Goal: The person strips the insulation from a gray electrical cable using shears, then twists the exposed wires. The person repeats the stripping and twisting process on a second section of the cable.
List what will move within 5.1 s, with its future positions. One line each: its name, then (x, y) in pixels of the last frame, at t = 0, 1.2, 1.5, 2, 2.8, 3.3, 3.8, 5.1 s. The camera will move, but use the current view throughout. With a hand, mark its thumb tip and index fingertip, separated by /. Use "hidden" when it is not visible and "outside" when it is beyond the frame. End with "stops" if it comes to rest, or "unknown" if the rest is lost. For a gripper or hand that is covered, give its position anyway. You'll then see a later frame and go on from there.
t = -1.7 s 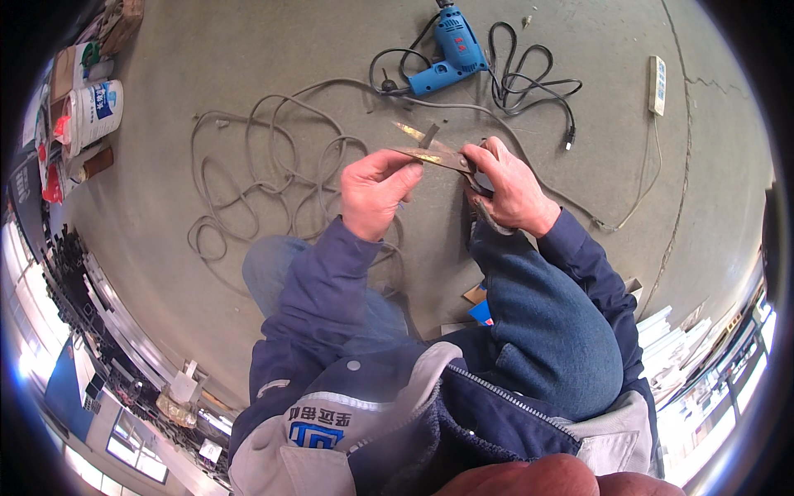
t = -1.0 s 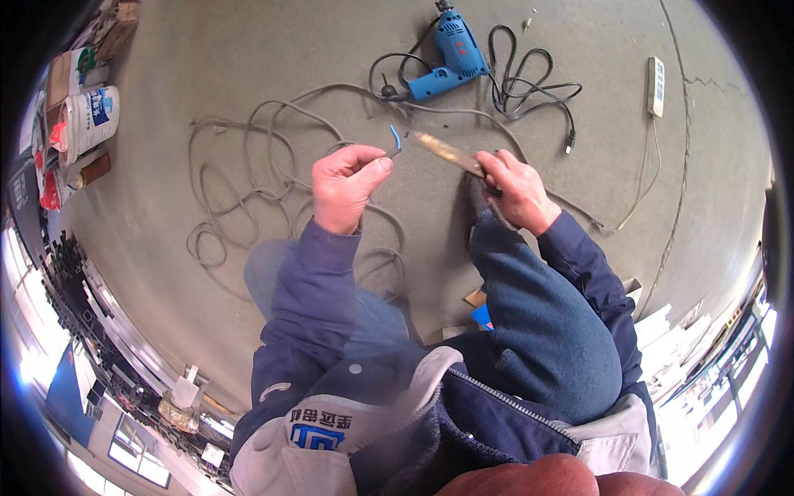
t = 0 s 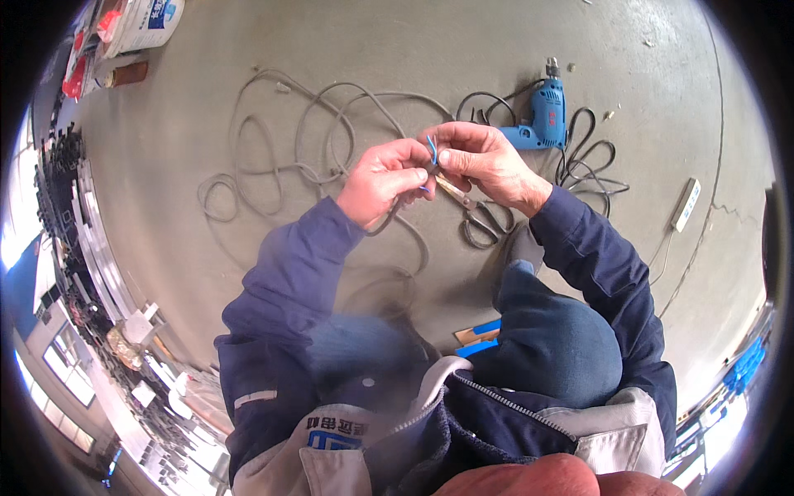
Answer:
large metal shears: (469, 205) (469, 205) (469, 205) (469, 205) (483, 199) (421, 194) (415, 201) (431, 192)
long gray electrical cable: (432, 166) (357, 225) (392, 269) (324, 213) (338, 191) (370, 189) (383, 202) (374, 203)
small white connector with short wires: (423, 190) hidden hidden hidden (334, 233) (366, 232) (372, 243) hidden
left hand: (421, 174)/(433, 165) (356, 237)/(360, 242) (386, 281)/(386, 279) (323, 214)/(328, 220) (334, 192)/(345, 196) (367, 192)/(379, 197) (380, 206)/(394, 204) (370, 209)/(376, 205)
right hand: (440, 152)/(426, 144) (378, 241)/(383, 230) (403, 290)/(415, 282) (433, 236)/(452, 238) (485, 220)/(480, 185) (436, 228)/(408, 192) (442, 218)/(403, 189) (462, 210)/(424, 178)

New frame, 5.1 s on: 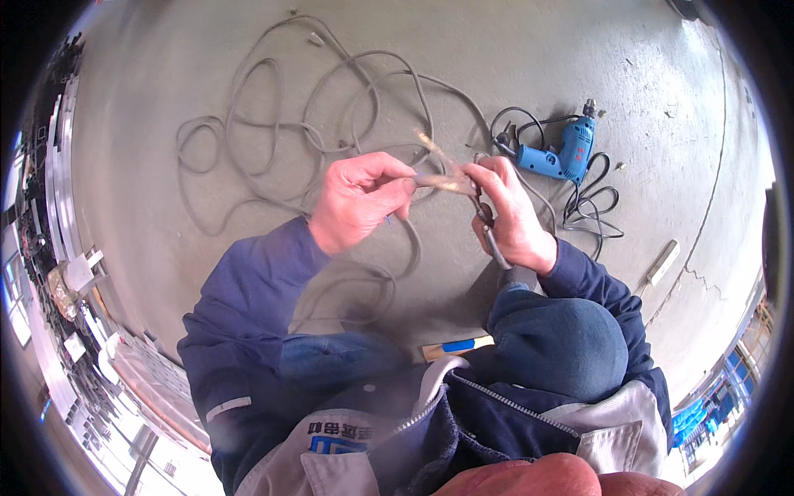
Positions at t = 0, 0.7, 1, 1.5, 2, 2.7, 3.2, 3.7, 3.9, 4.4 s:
large metal shears: (469, 187) (454, 189) (453, 192) (483, 182) (451, 191) (500, 155) (448, 193) (444, 188) stops
long gray electrical cable: (413, 180) (422, 180) (422, 184) (406, 173) (422, 181) (416, 179) (402, 173) (404, 172) (398, 165) (410, 174)
left hand: (408, 185)/(414, 184) (423, 196)/(431, 180) (420, 200)/(430, 185) (403, 183)/(407, 176) (419, 199)/(426, 189) (414, 187)/(422, 182) (405, 170)/(405, 168) (405, 172)/(416, 167) (399, 157)/(416, 159) (409, 167)/(427, 174)
right hand: (486, 216)/(465, 171) (461, 221)/(443, 174) (462, 221)/(443, 179) (494, 213)/(472, 162) (463, 217)/(442, 175) (496, 203)/(482, 146) (455, 221)/(437, 176) (449, 211)/(435, 167) (448, 201)/(440, 159) (451, 197)/(439, 159)

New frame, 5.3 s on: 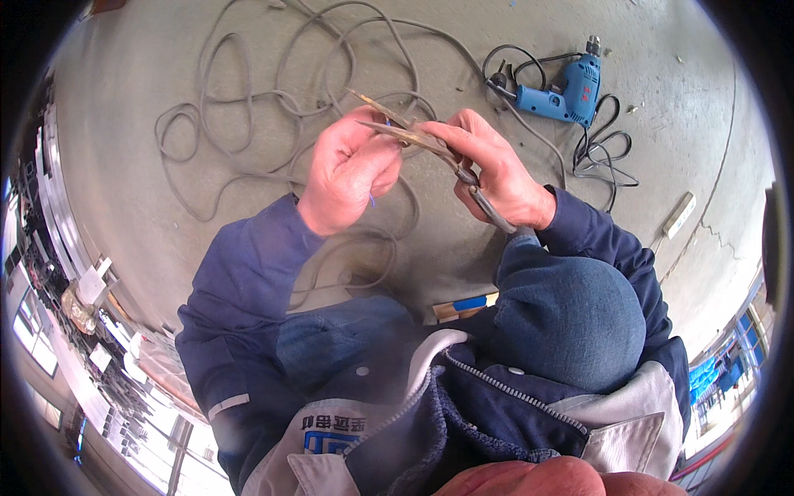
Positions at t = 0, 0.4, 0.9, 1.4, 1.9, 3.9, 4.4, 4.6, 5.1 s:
large metal shears: (444, 151) (482, 144) (441, 148) (448, 143) (465, 157) (502, 164) (470, 148) (463, 166) (463, 166)
long gray electrical cable: (390, 133) (359, 132) (386, 113) (417, 112) (424, 133) (357, 148) (347, 153) (356, 158) (414, 112)
small white connector with short wires: (372, 198) (365, 187) hidden hidden hidden (360, 201) (360, 200) (370, 192) (356, 130)
left hand: (391, 140)/(406, 144) (378, 133)/(386, 132) (403, 119)/(391, 114) (413, 116)/(398, 112) (411, 143)/(401, 138) (372, 150)/(384, 149) (384, 145)/(388, 141) (390, 138)/(397, 134) (367, 148)/(369, 103)
right hand: (460, 184)/(419, 136) (481, 154)/(457, 105) (452, 176)/(418, 119) (452, 173)/(423, 114) (473, 192)/(444, 136) (503, 175)/(493, 134) (482, 172)/(483, 143) (443, 158)/(435, 131) (435, 95)/(443, 91)

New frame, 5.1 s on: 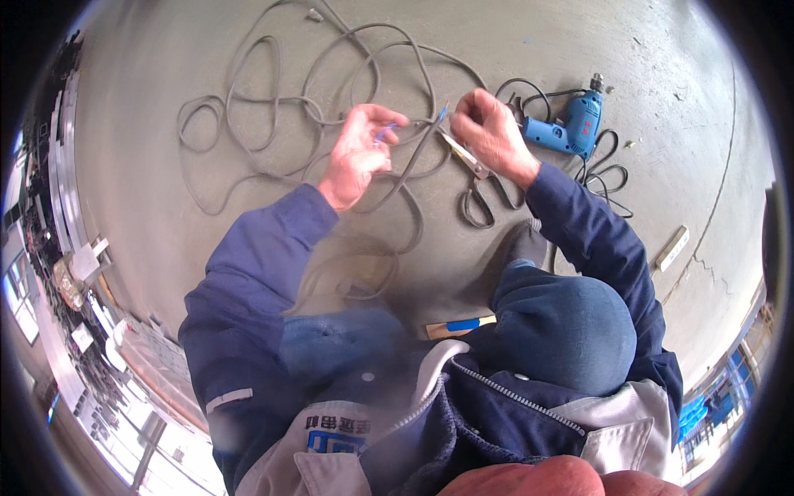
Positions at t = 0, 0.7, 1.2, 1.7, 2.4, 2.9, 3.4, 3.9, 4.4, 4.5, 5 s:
large metal shears: (480, 171) (479, 171) (492, 180) (562, 188) (470, 132) (469, 134) (460, 149) (473, 127) (469, 132) stops
long gray electrical cable: (435, 125) (507, 98) stops
small white connector with short wires: (378, 140) (375, 154) (377, 163) (400, 157) (424, 160) (417, 160) (418, 136) (400, 162) (408, 164) (409, 165) (410, 172)
left hand: (387, 157)/(393, 117) (377, 120)/(388, 118) (390, 126)/(388, 128) (405, 122)/(406, 121) (423, 118)/(429, 110) (418, 130)/(427, 118) (414, 132)/(416, 130) (410, 117)/(413, 122) (409, 124)/(427, 121) (412, 131)/(433, 127) (416, 129)/(437, 142)
right hand: (451, 118)/(458, 115) (491, 209)/(490, 169) (496, 213)/(500, 182) (550, 222)/(546, 188) (464, 177)/(455, 129) (463, 179)/(450, 129) (456, 192)/(433, 150) (473, 185)/(447, 129) (463, 178)/(450, 124) (463, 178)/(450, 126) (467, 176)/(448, 130)

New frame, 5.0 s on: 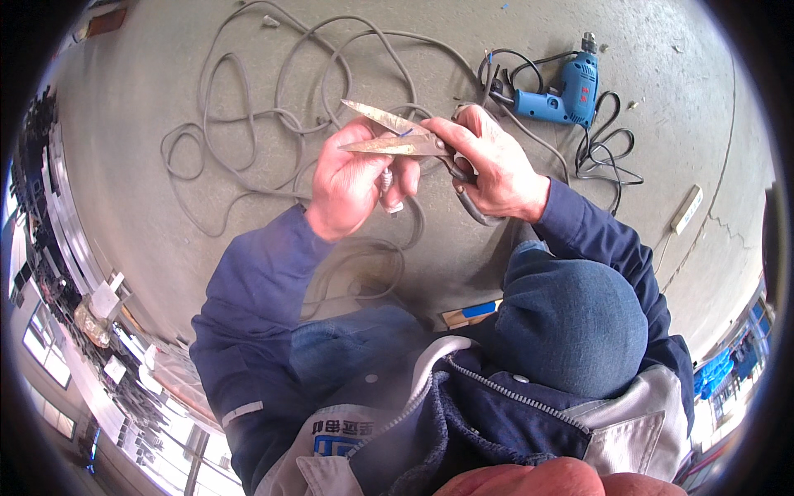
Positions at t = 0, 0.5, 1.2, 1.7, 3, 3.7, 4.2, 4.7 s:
large metal shears: (440, 145) (442, 162) (475, 123) (447, 144) (458, 146) (444, 144) (440, 154) (443, 169)
small white connector with short wires: (388, 185) (373, 197) (382, 186) (376, 184) (372, 184) (398, 153) stops
left hand: (387, 136)/(413, 144) (388, 147)/(407, 148) (398, 145)/(412, 141) (397, 149)/(405, 133) (386, 145)/(398, 143) (395, 148)/(403, 128) (397, 149)/(400, 140) (395, 152)/(400, 144)
right hand: (457, 170)/(426, 127) (462, 192)/(418, 147) (479, 177)/(449, 113) (466, 172)/(438, 125) (471, 178)/(438, 124) (460, 176)/(434, 124) (452, 188)/(427, 137) (453, 199)/(420, 150)

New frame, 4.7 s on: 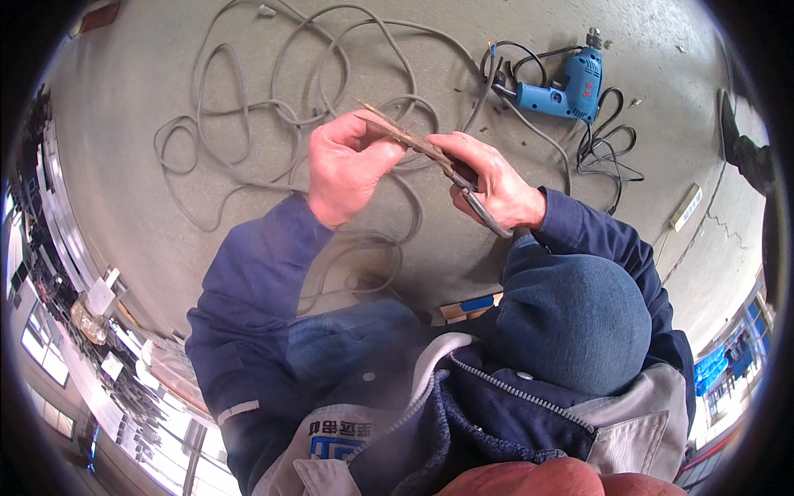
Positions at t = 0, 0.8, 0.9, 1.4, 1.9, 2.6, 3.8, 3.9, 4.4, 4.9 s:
large metal shears: (444, 162) (443, 141) (444, 142) (472, 165) (445, 141) (448, 159) (447, 215) (443, 227) stops
small white connector with short wires: (403, 149) (406, 138) (409, 138) (409, 149) (403, 146) (406, 144) (375, 125) (375, 126) (421, 164) (473, 163)
left hand: (396, 145)/(401, 136) (397, 143)/(408, 132) (400, 143)/(411, 136) (407, 148)/(410, 152) (400, 144)/(413, 133) (399, 149)/(411, 142) (362, 123)/(376, 122) (364, 122)/(378, 121) (420, 168)/(421, 168) (471, 164)/(470, 160)
right hand: (454, 193)/(421, 142) (469, 170)/(432, 117) (455, 174)/(430, 122) (464, 178)/(434, 127) (461, 171)/(430, 122) (466, 196)/(428, 141) (463, 232)/(452, 206) (463, 242)/(448, 218) (447, 192)/(441, 163) (479, 165)/(476, 168)

